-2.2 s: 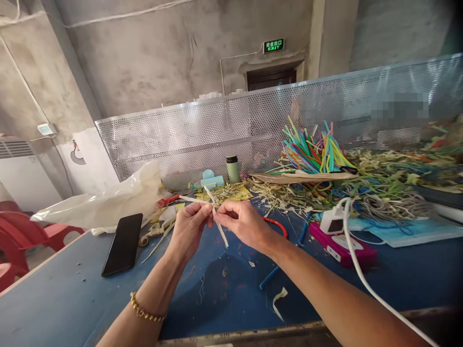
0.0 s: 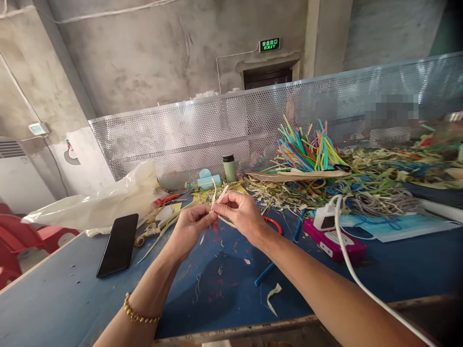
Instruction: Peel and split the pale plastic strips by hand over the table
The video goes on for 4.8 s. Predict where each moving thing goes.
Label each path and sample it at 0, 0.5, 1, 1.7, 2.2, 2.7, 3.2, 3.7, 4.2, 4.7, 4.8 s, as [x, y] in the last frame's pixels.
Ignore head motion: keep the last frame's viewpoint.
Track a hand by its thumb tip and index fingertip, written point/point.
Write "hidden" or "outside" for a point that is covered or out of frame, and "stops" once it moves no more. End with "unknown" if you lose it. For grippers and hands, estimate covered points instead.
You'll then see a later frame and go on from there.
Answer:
left hand: [219, 212]/[221, 221] [219, 213]/[219, 227] [221, 214]/[219, 233] [213, 208]/[213, 220] [213, 207]/[213, 217] [211, 205]/[211, 214] [209, 203]/[217, 205] [213, 209]/[212, 212] stops
right hand: [211, 205]/[218, 210] [212, 207]/[217, 211] [216, 205]/[216, 208] [211, 207]/[219, 216] [214, 207]/[221, 218] [214, 208]/[221, 219] [218, 205]/[221, 212] [220, 208]/[222, 215] stops

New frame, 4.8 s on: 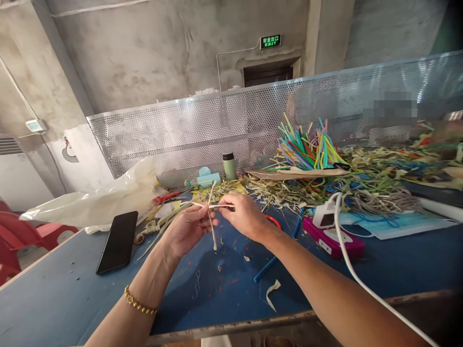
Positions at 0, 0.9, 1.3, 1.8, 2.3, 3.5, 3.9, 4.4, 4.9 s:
pale plastic strips: [209, 207] [213, 211] [212, 211] [212, 210] [211, 212] [218, 207] stops
left hand: [212, 207]/[213, 210] [217, 212]/[218, 215] [215, 208]/[211, 211] [219, 209]/[215, 214] [212, 220]/[211, 223] [224, 213]/[221, 215] [220, 213]/[218, 215] [224, 215]/[221, 221] [217, 212]/[221, 210]

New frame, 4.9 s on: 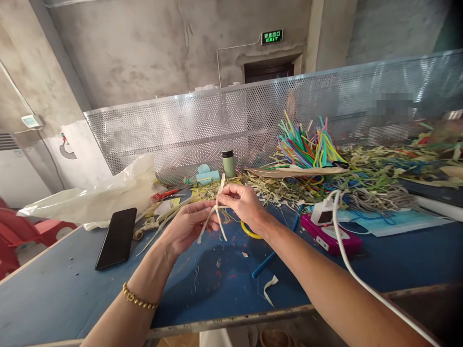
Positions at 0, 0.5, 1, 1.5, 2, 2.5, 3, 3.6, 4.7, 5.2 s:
pale plastic strips: [217, 206] [217, 208] [212, 199] [208, 203] [207, 200] [210, 201] [210, 203] [219, 216] [214, 215] [212, 211]
left hand: [216, 208]/[220, 207] [221, 212]/[222, 215] [213, 201]/[215, 207] [211, 200]/[209, 209] [209, 199]/[207, 209] [217, 203]/[213, 210] [216, 203]/[212, 215] [227, 220]/[224, 227] [219, 215]/[215, 226] [214, 211]/[212, 218]
right hand: [216, 196]/[220, 202] [216, 198]/[219, 202] [210, 205]/[213, 216] [206, 209]/[211, 221] [218, 192]/[219, 199] [216, 203]/[219, 207] [216, 204]/[219, 209] [215, 200]/[217, 206] [216, 206]/[214, 208] [215, 206]/[211, 209]

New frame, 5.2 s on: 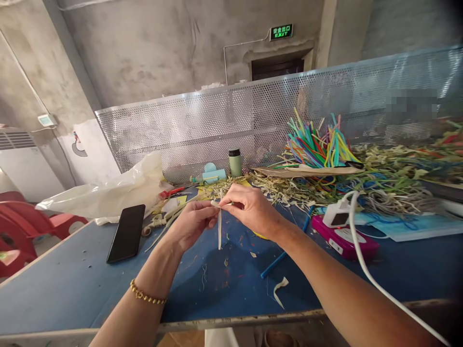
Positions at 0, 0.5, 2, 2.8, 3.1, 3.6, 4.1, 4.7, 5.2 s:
pale plastic strips: [220, 210] [219, 210] [222, 199] [214, 200] [215, 205] [221, 212] [221, 214] [218, 206] [222, 210]
left hand: [223, 210]/[221, 217] [223, 207]/[219, 218] [225, 205]/[219, 216] [216, 204]/[207, 212] [216, 210]/[209, 216] [227, 219]/[219, 226] [228, 223]/[216, 228] [221, 207]/[217, 215] [228, 213]/[217, 225]
right hand: [223, 205]/[220, 208] [223, 204]/[219, 208] [223, 200]/[227, 206] [222, 204]/[218, 201] [221, 209]/[215, 210] [223, 212]/[226, 213] [223, 215]/[227, 217] [230, 194]/[224, 190] [225, 200]/[223, 201]

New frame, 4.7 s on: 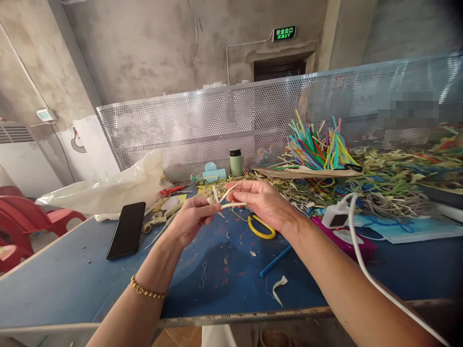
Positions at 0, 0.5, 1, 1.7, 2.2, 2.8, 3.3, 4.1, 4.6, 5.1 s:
pale plastic strips: [220, 204] [224, 209] [224, 213] [223, 213] [222, 227] [218, 238] [212, 229] [230, 231] [228, 228] [228, 218]
left hand: [223, 206]/[219, 214] [229, 212]/[218, 223] [231, 217]/[216, 228] [230, 220]/[215, 228] [226, 234]/[219, 235] [223, 249]/[216, 250] [219, 236]/[210, 243] [237, 236]/[227, 239] [230, 218]/[226, 230] [225, 219]/[228, 219]
right hand: [232, 193]/[226, 189] [228, 199]/[225, 200] [226, 208]/[226, 209] [226, 212]/[229, 217] [223, 223]/[223, 225] [210, 227]/[206, 230] [211, 222]/[213, 221] [222, 221]/[227, 224] [222, 219]/[230, 222] [227, 210]/[231, 214]

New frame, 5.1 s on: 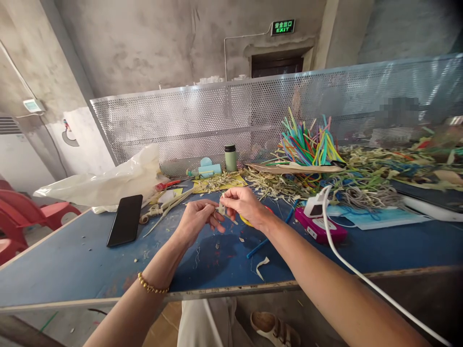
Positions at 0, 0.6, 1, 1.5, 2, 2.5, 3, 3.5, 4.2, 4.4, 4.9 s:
pale plastic strips: [221, 208] [223, 212] [221, 209] [215, 203] [216, 202] [207, 200] [206, 200] [214, 206] [214, 205] [217, 208] [219, 213]
left hand: [218, 209]/[221, 209] [224, 208]/[224, 219] [226, 214]/[224, 219] [217, 203]/[216, 208] [219, 203]/[215, 211] [209, 199]/[206, 204] [208, 200]/[205, 206] [216, 204]/[213, 212] [216, 203]/[216, 212] [218, 206]/[218, 218] [220, 210]/[220, 220]
right hand: [220, 201]/[223, 205] [217, 204]/[222, 207] [218, 201]/[221, 205] [218, 207]/[225, 215] [219, 208]/[228, 216] [222, 210]/[226, 217] [219, 199]/[224, 209] [217, 208]/[217, 211] [216, 199]/[222, 207] [216, 200]/[221, 208] [217, 198]/[221, 203]

